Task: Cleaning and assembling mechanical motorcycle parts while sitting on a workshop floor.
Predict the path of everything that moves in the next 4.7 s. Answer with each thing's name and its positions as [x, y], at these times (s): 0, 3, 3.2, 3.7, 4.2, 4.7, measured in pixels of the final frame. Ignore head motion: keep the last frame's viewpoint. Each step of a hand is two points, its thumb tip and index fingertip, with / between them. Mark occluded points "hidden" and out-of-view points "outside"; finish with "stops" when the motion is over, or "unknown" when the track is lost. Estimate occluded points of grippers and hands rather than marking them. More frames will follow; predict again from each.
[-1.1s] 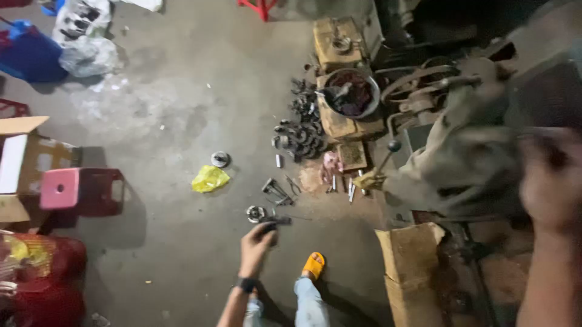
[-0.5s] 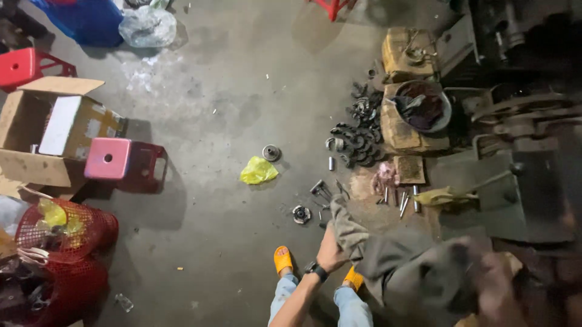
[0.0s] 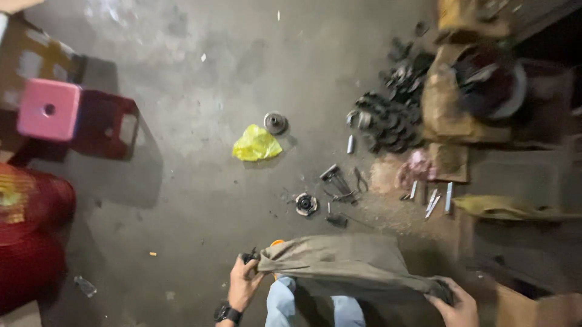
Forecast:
gray-green cloth: [346, 265] [287, 247] stops
purple rag: hidden [377, 146] [351, 157] [293, 157] stops
metal ring with three tabs: [250, 259] [254, 203] [273, 190] [263, 182] [263, 182] [268, 185]
left hand: [265, 273]/[258, 262] [253, 205]/[252, 199] [270, 188]/[270, 184] [276, 170]/[285, 170] [280, 160]/[278, 148] [261, 186]/[253, 183]
right hand: [429, 296]/[433, 282] [370, 131]/[368, 125] [361, 144]/[355, 140] [298, 145]/[296, 142] [284, 153]/[280, 151] [298, 145]/[299, 140]

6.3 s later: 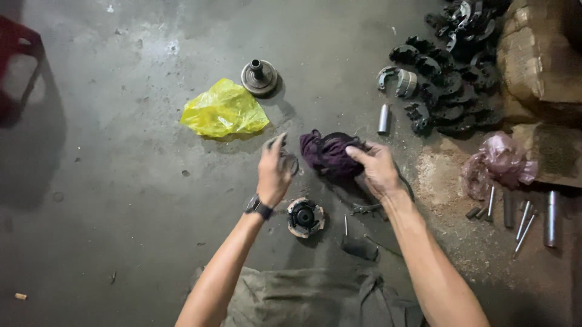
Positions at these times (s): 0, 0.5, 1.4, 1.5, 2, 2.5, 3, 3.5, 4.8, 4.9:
purple rag: [329, 154] [353, 153] [334, 160] [332, 162] [336, 160] [331, 162] [333, 170] [325, 168] [333, 172] [327, 167]
metal ring with three tabs: [339, 147] [382, 131] [351, 149] [350, 148] [349, 149] [348, 152] [347, 156] [339, 156] [344, 150] [335, 151]
left hand: [290, 157]/[284, 134] [311, 151]/[309, 147] [326, 147]/[323, 150] [329, 146]/[325, 153] [324, 151]/[320, 162] [318, 158]/[318, 165] [319, 161]/[324, 158] [312, 154]/[310, 158] [322, 165]/[326, 166] [311, 156]/[316, 164]
right hand: [348, 151]/[344, 146] [400, 126]/[395, 121] [349, 146]/[350, 151] [346, 148]/[347, 152] [352, 143]/[356, 152] [355, 139]/[360, 143] [353, 144]/[354, 148] [337, 150]/[342, 151] [356, 142]/[358, 147] [347, 149]/[344, 153]

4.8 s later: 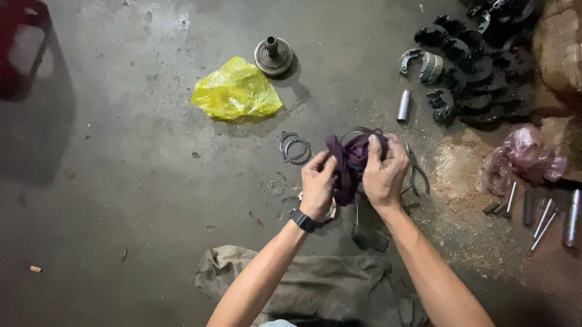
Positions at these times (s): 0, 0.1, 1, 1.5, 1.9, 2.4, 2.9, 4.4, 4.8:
purple rag: [347, 165] [341, 160] [351, 163] [338, 159] [342, 155] [343, 162] [344, 164] [355, 146] [342, 166]
metal ring with three tabs: [362, 144] [352, 144] [364, 138] [344, 156] [357, 149] [351, 153] [354, 151] [323, 145] [340, 163]
left hand: [335, 158]/[340, 159] [324, 148]/[329, 156] [338, 158]/[345, 155] [322, 148]/[328, 143] [320, 154]/[326, 153] [326, 157]/[331, 150] [326, 159]/[332, 147] [302, 138]/[307, 147] [326, 160]/[333, 153]
right hand: [374, 136]/[376, 140] [364, 143]/[360, 146] [379, 140]/[377, 149] [360, 144]/[350, 146] [369, 139]/[365, 141] [361, 141]/[360, 142] [371, 139]/[369, 139] [407, 136]/[395, 132] [348, 155]/[350, 148]

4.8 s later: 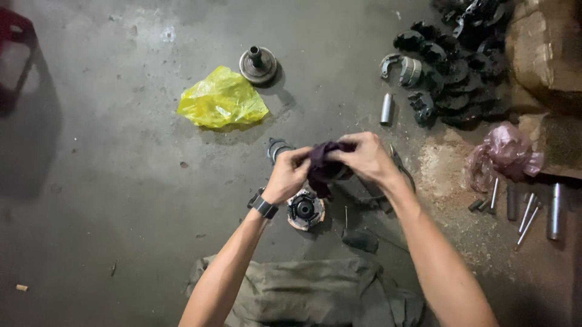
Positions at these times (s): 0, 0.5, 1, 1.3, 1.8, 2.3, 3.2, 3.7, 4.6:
purple rag: [327, 164] [330, 154] [325, 154] [329, 147] [323, 138] [324, 147] [327, 150] [324, 149] [331, 159]
metal ring with three tabs: [326, 162] [327, 151] [327, 152] [331, 141] [326, 139] [329, 139] [322, 141] [319, 137] [331, 156]
left hand: [312, 159]/[319, 152] [310, 150]/[317, 145] [307, 149]/[313, 146] [310, 152]/[313, 146] [309, 150]/[307, 157] [314, 157]/[311, 166] [304, 140]/[308, 137] [300, 139]/[303, 140] [315, 166]/[317, 164]
right hand: [332, 153]/[334, 146] [345, 152]/[337, 143] [345, 145]/[336, 135] [344, 133]/[355, 146] [354, 130]/[345, 129] [346, 139]/[342, 135] [345, 145]/[340, 137] [338, 145]/[332, 138] [343, 150]/[338, 144]

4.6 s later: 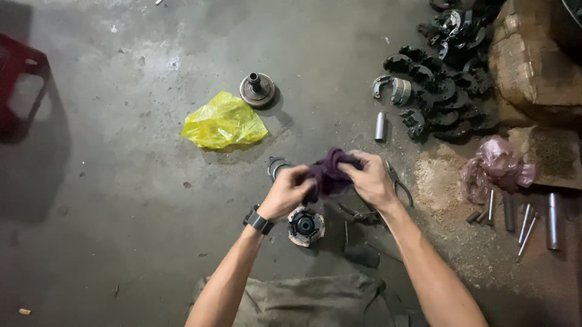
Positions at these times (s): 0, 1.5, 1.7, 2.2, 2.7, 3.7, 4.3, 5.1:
purple rag: [329, 175] [315, 168] [302, 142] [275, 128] [277, 138] [327, 146] [325, 163] [323, 162]
metal ring with three tabs: [329, 173] [320, 142] [353, 126] [328, 140] stops
plain thin metal ring: [282, 172] [282, 172] [282, 172] [282, 172] [300, 161] [325, 111] hidden hidden
left hand: [314, 182]/[316, 180] [297, 159]/[298, 165] [274, 133]/[278, 131] [245, 117]/[248, 110] [244, 143]/[250, 138] [299, 113]/[301, 112] [311, 149]/[316, 144] [304, 141]/[308, 137]
right hand: [340, 166]/[335, 160] [326, 149]/[329, 148] [363, 133]/[361, 133] [290, 177]/[293, 174] [305, 170]/[307, 169] [367, 137]/[356, 134] [331, 157]/[327, 150] [338, 152]/[333, 154]

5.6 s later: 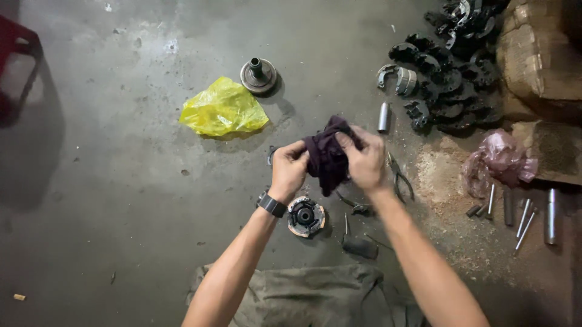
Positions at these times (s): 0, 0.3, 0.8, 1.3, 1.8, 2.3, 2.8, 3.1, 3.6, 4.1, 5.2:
purple rag: [329, 156] [325, 169] [322, 161] [327, 139] [306, 109] [218, 52] [201, 110] [230, 146] [306, 82] [343, 137] [335, 134]
plain thin metal ring: hidden hidden [320, 150] [306, 122] [314, 68] [330, 130] [335, 144] [335, 144] [335, 144] hidden hidden
metal ring with three tabs: [274, 154] [274, 154] [274, 154] [274, 154] [274, 154] [274, 154] [266, 152] [290, 137] [318, 27] [320, 127] [309, 120]
left hand: [309, 152]/[314, 145] [307, 159]/[313, 151] [301, 153]/[306, 146] [290, 137]/[295, 132] [283, 81]/[287, 68] [172, 38]/[180, 29] [184, 103]/[191, 100] [226, 153]/[231, 150] [286, 60]/[300, 65] [296, 133]/[306, 132] [278, 141]/[284, 146]
right hand: [334, 144]/[329, 141] [347, 146]/[340, 141] [331, 150]/[325, 144] [367, 124]/[370, 122] [372, 91]/[361, 81] [340, 125]/[344, 120] [278, 165]/[284, 155] [296, 152]/[297, 146] [325, 145]/[340, 113] [382, 135]/[375, 122] [388, 133]/[383, 124]

